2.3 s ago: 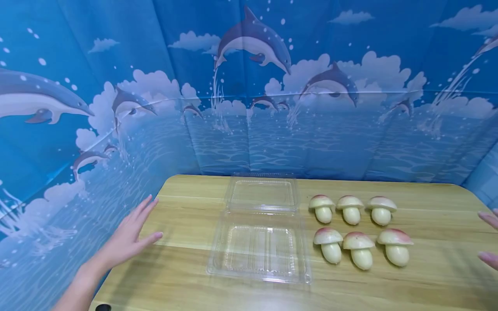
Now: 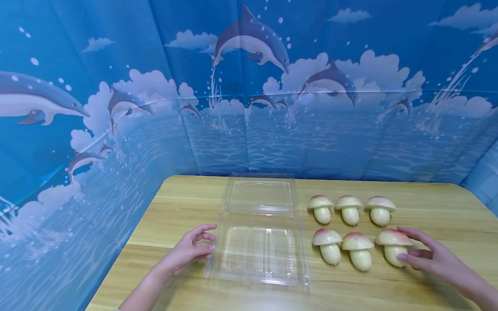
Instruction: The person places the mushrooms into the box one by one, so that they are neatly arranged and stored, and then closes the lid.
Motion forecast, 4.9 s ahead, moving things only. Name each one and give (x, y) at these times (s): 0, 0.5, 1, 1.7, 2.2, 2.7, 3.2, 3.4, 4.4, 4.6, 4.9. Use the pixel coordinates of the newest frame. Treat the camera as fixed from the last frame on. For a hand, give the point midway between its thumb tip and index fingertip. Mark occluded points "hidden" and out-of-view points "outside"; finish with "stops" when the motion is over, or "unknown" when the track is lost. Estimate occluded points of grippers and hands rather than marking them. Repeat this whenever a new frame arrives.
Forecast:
red-capped toy mushroom: (395, 246) (393, 246) (392, 246) (393, 245) (394, 242) (395, 240) (396, 238) (394, 238) (375, 236) (369, 237) (361, 238)
right hand: (406, 240) (400, 239) (398, 238) (398, 238) (400, 234) (402, 231) (402, 229) (401, 228) (385, 227) (379, 228) (370, 229)

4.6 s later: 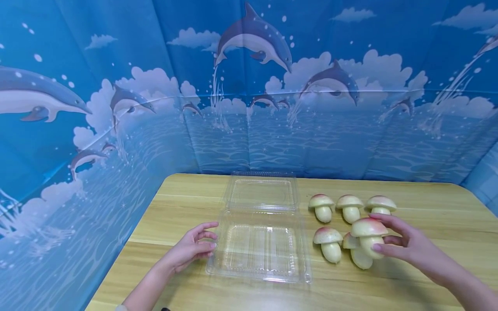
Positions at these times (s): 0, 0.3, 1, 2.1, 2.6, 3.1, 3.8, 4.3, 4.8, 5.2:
red-capped toy mushroom: (370, 236) (362, 237) (332, 236) (277, 234) (260, 235) (250, 236) (243, 238) (241, 236) (239, 233) (240, 231)
right hand: (380, 228) (371, 229) (341, 229) (283, 227) (266, 229) (257, 230) (250, 233) (247, 232) (246, 229) (246, 227)

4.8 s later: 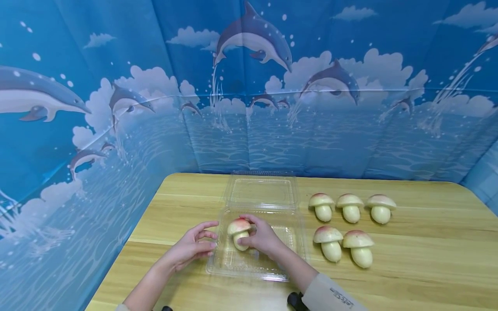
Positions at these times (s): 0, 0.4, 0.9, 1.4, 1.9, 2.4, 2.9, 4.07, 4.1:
right hand: (246, 229) (247, 227) (245, 228) (245, 227) (247, 226) (251, 227) (261, 227) (352, 219) (356, 219)

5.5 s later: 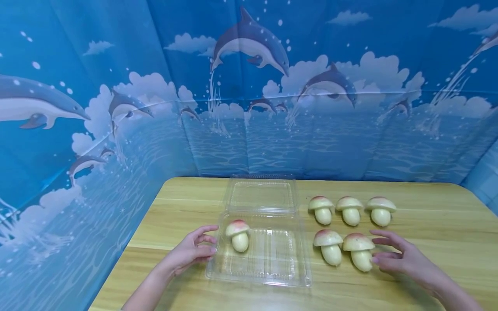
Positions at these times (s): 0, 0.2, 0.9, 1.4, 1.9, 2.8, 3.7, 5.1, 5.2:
red-capped toy mushroom: (360, 251) (360, 251) (360, 250) (360, 251) (363, 252) (371, 240) (357, 229) (311, 226) (307, 226)
right hand: (380, 243) (377, 244) (368, 243) (368, 243) (373, 244) (382, 231) (368, 223) (319, 220) (316, 220)

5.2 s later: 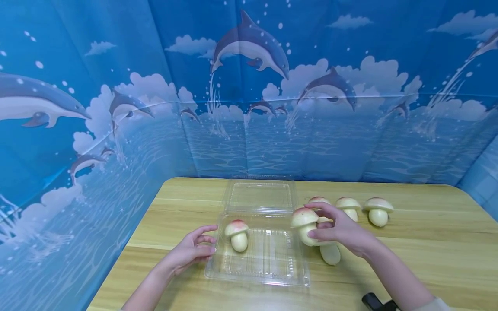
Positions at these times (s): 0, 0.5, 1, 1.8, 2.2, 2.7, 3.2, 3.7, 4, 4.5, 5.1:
red-capped toy mushroom: (306, 225) (291, 228) (280, 230) (265, 235) (262, 237) stops
right hand: (314, 220) (299, 221) (288, 224) (272, 229) (269, 232) (266, 233) (267, 232) (267, 233) (268, 233) stops

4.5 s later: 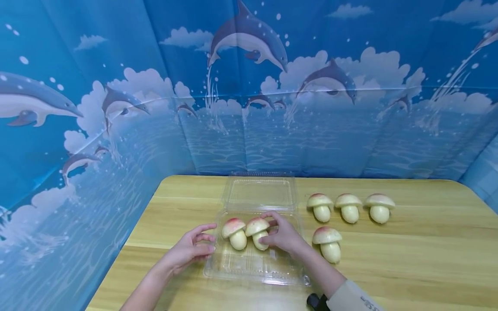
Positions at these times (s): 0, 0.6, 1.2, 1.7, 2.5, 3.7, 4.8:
right hand: (267, 230) (268, 227) (275, 226) (286, 224) (312, 223) (345, 235) (338, 239)

